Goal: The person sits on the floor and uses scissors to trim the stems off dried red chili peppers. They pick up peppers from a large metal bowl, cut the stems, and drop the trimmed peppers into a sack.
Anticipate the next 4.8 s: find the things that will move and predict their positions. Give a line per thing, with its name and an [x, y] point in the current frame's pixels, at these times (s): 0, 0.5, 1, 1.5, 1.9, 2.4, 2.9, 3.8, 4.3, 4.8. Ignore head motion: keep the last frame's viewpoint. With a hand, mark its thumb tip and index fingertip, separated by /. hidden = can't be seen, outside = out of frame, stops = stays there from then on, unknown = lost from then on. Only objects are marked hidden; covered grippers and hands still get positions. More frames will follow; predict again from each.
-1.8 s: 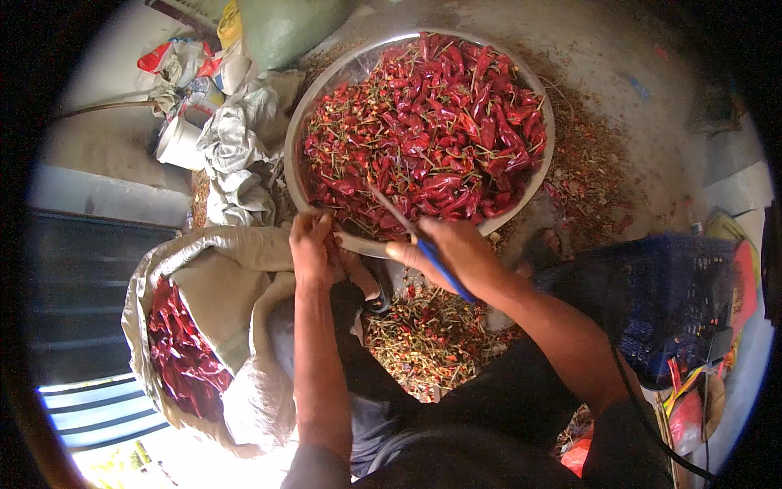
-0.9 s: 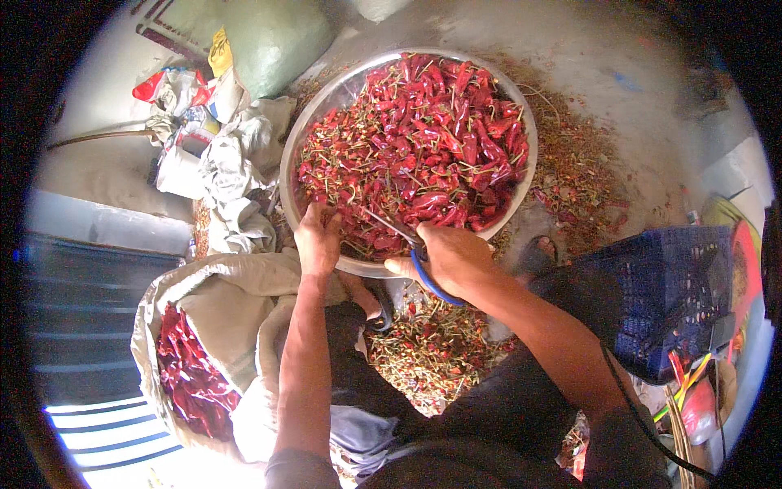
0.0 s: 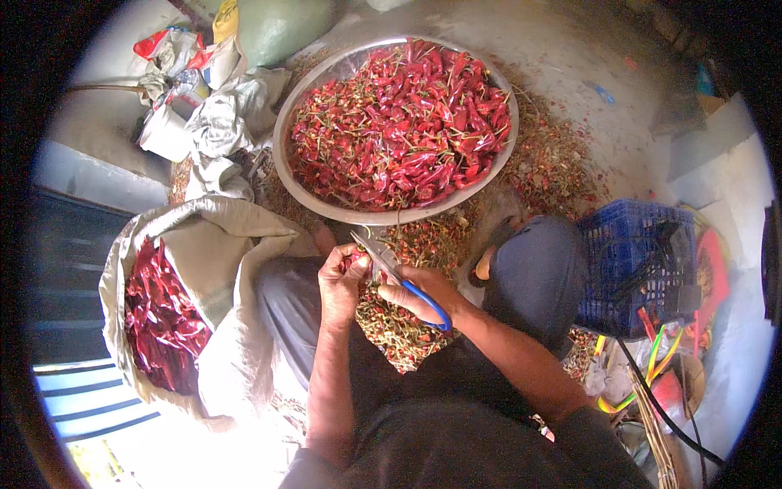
blue-handled scissors: [400, 280] [426, 280] [394, 318] [383, 335] [383, 329] [395, 305] [393, 302] [394, 288] [393, 295] [397, 300]
handful of dried red chili peppers: [354, 259] [353, 294] hidden hidden hidden hidden hidden hidden hidden hidden
handful of dried red chili peppers: hidden hidden hidden hidden hidden [332, 163] [328, 183] [363, 264] [360, 271] [368, 286]
left hand: [365, 258]/[363, 250] [367, 296]/[362, 286] [204, 279]/[181, 260] [357, 168]/[350, 149] [350, 165]/[340, 151] [339, 158]/[339, 156] [332, 176]/[332, 171] [362, 260]/[364, 251] [356, 261]/[359, 255] [368, 269]/[372, 267]
right hand: [380, 293]/[395, 291] [440, 271]/[411, 289] [383, 315]/[379, 330] [366, 349]/[381, 348] [366, 345]/[384, 338] [373, 319]/[382, 308] [369, 311]/[385, 303] [380, 304]/[403, 283] [378, 312]/[404, 285] [378, 318]/[407, 294]

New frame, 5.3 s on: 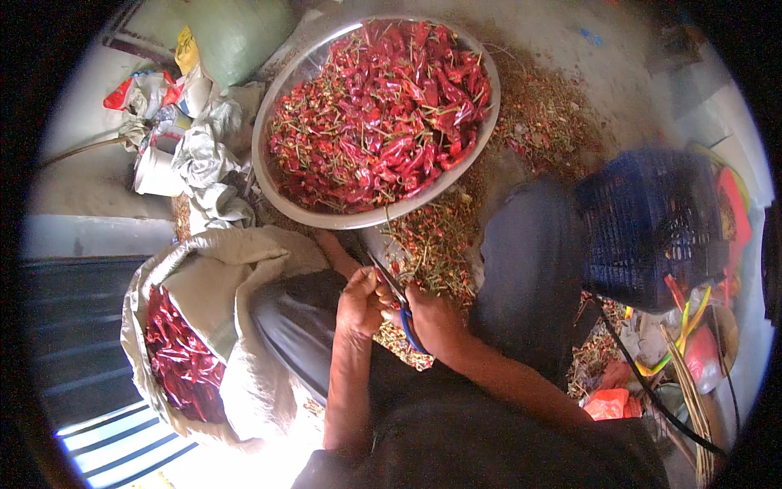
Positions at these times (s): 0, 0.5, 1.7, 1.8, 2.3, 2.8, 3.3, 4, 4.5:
blue-handled scissors: [402, 303] [407, 311] [405, 287] [405, 288] [406, 289] [407, 293] [407, 305] [402, 320] [402, 311]
handful of dried red chili peppers: [374, 282] [339, 189] [357, 254] [357, 255] [359, 259] [364, 264] [360, 265] [322, 210] [302, 179]
left hand: [371, 271]/[378, 274] [335, 175]/[334, 172] [353, 246]/[350, 247] [355, 247]/[352, 247] [358, 252]/[355, 253] [362, 255]/[359, 258] [351, 250]/[351, 255] [298, 191]/[290, 188] [313, 183]/[309, 172]
right hand: [388, 315]/[410, 295] [390, 311]/[404, 326] [390, 305]/[416, 280] [391, 305]/[416, 280] [387, 306]/[415, 273] [394, 306]/[420, 293] [385, 308]/[403, 321] [389, 327]/[406, 327] [383, 320]/[406, 316]

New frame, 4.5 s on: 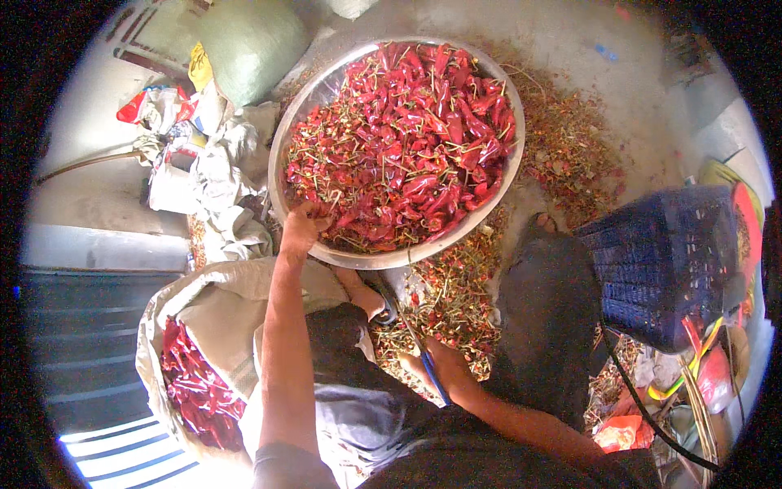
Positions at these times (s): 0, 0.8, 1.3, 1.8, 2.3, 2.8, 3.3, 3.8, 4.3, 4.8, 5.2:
blue-handled scissors: [422, 352] [424, 333] [427, 339] [464, 305] [419, 348] [423, 341] [423, 339] [411, 331] [412, 333] [410, 348] [452, 317]
handful of dried red chili peppers: [318, 214] [378, 289] [384, 299] [393, 321] [363, 283] [335, 244] [308, 207] [346, 295] [357, 312] [362, 316] [363, 330]
left hand: [329, 218]/[324, 207] [387, 295]/[383, 285] [394, 306]/[393, 304] [405, 320]/[407, 311] [319, 222]/[321, 213] [319, 219]/[316, 212] [327, 206]/[325, 194] [344, 286]/[343, 280] [374, 303]/[369, 298] [368, 310]/[368, 307] [366, 320]/[362, 323]
right hand: [403, 362]/[426, 357] [407, 349]/[436, 340] [407, 350]/[425, 347] [480, 296]/[444, 305] [399, 356]/[406, 363] [402, 350]/[409, 352] [402, 350]/[415, 349] [397, 349]/[422, 319] [401, 346]/[424, 324] [413, 343]/[396, 360] [459, 310]/[430, 319]

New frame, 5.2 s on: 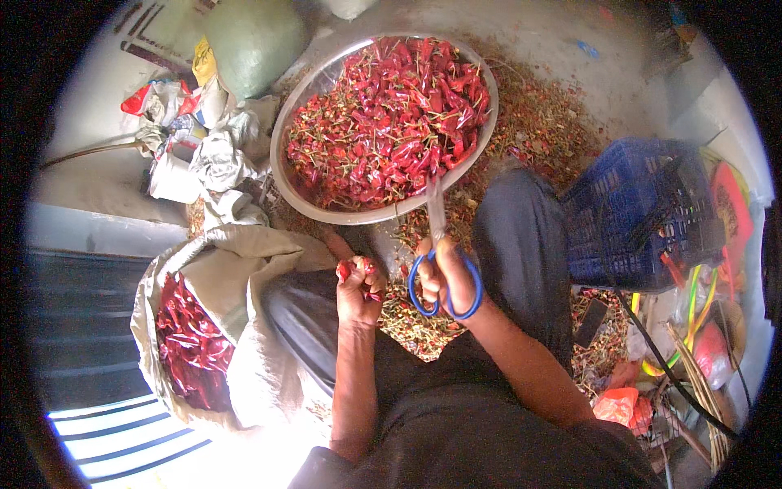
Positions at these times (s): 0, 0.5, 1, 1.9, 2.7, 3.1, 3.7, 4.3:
blue-handled scissors: [440, 248] [414, 277] [409, 287] [418, 283] [407, 277] [401, 281] [408, 296] [383, 327]
handful of dried red chili peppers: hidden hidden hidden [340, 180] [366, 257] [370, 254] [319, 218] hidden
left hand: [361, 262]/[357, 267] [196, 328]/[173, 326] [308, 181]/[302, 176] [348, 179]/[344, 170] [379, 253]/[378, 248] [370, 257]/[373, 253] [321, 209]/[320, 207] [345, 204]/[339, 195]
right hand: [445, 239]/[420, 253] [403, 274]/[402, 292] [393, 289]/[399, 304] [396, 285]/[406, 290] [392, 292]/[415, 273] [401, 280]/[392, 296] [387, 296]/[395, 310] [371, 347]/[399, 331]

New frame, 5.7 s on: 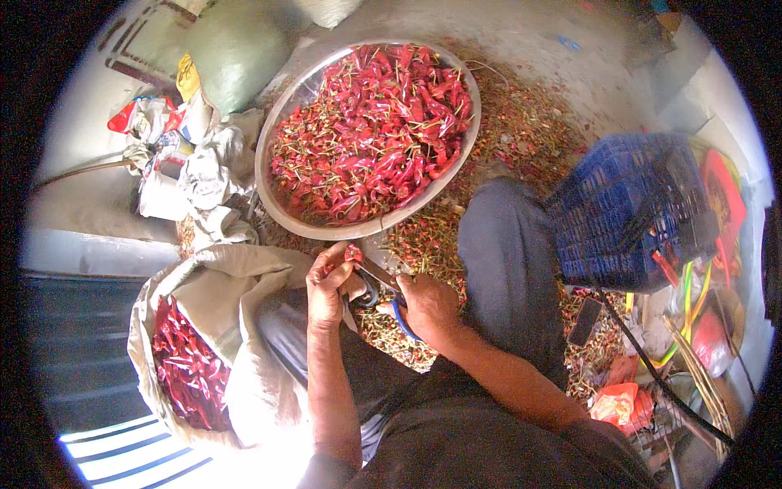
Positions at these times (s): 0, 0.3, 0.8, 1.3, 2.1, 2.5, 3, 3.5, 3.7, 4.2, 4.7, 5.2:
blue-handled scissors: [396, 290] [399, 292] [399, 294] [400, 293] [404, 299] [415, 257] [397, 306] [404, 329] [397, 345] [406, 353] [399, 308] [395, 292]
handful of dried red chili peppers: [351, 256] [351, 260] [343, 262] [344, 264] [357, 273] [375, 286] [357, 281] [323, 208] [320, 202] [312, 188] [303, 210] [353, 264]
left hand: [350, 261]/[345, 243] [355, 261]/[353, 251] [350, 259]/[347, 248] [351, 260]/[351, 255] [358, 273]/[362, 263] [379, 282]/[379, 276] [357, 264]/[359, 261] [332, 206]/[322, 203] [338, 202]/[329, 195] [327, 186]/[317, 181] [294, 192]/[299, 192] [346, 250]/[349, 248]
right hand: [398, 297]/[405, 283] [390, 311]/[405, 279] [394, 312]/[410, 283] [402, 307]/[411, 279] [400, 315]/[417, 293] [392, 267]/[418, 261] [380, 318]/[399, 304] [388, 340]/[395, 342] [382, 353]/[396, 355] [397, 379]/[418, 342] [382, 323]/[404, 309] [377, 319]/[404, 282]

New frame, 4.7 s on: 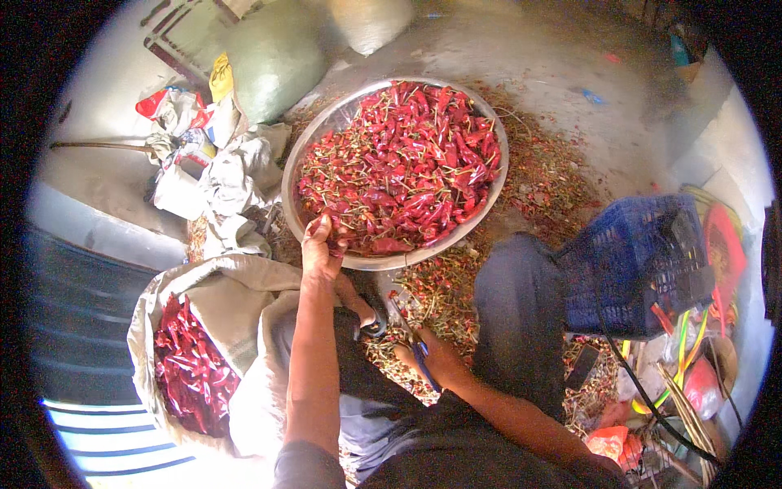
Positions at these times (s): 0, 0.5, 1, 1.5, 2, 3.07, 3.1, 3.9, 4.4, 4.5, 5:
blue-handled scissors: [413, 341] [412, 325] [418, 325] [413, 332] [415, 338] [423, 338] [423, 337] [427, 317] [416, 343] stops
handful of dried red chili peppers: [331, 236] [374, 294] [381, 312] [382, 317] [379, 314] [369, 246] [365, 246] [402, 314] [374, 318] [375, 319] [380, 323]
left hand: [325, 216]/[329, 217] [370, 280]/[373, 279] [387, 298]/[387, 297] [386, 308]/[385, 303] [392, 308]/[388, 304] [372, 249]/[371, 236] [367, 248]/[365, 237] [400, 313]/[406, 309] [383, 315]/[379, 313] [381, 314]/[377, 311] [396, 320]/[389, 311]
right hand: [396, 353]/[417, 342] [392, 349]/[421, 317] [403, 342]/[428, 317] [398, 355]/[425, 324] [397, 358]/[425, 330] [413, 331]/[412, 349] [414, 331]/[412, 349] [409, 330]/[412, 317] [404, 361]/[423, 338] [405, 357]/[429, 346] [408, 352]/[431, 338]

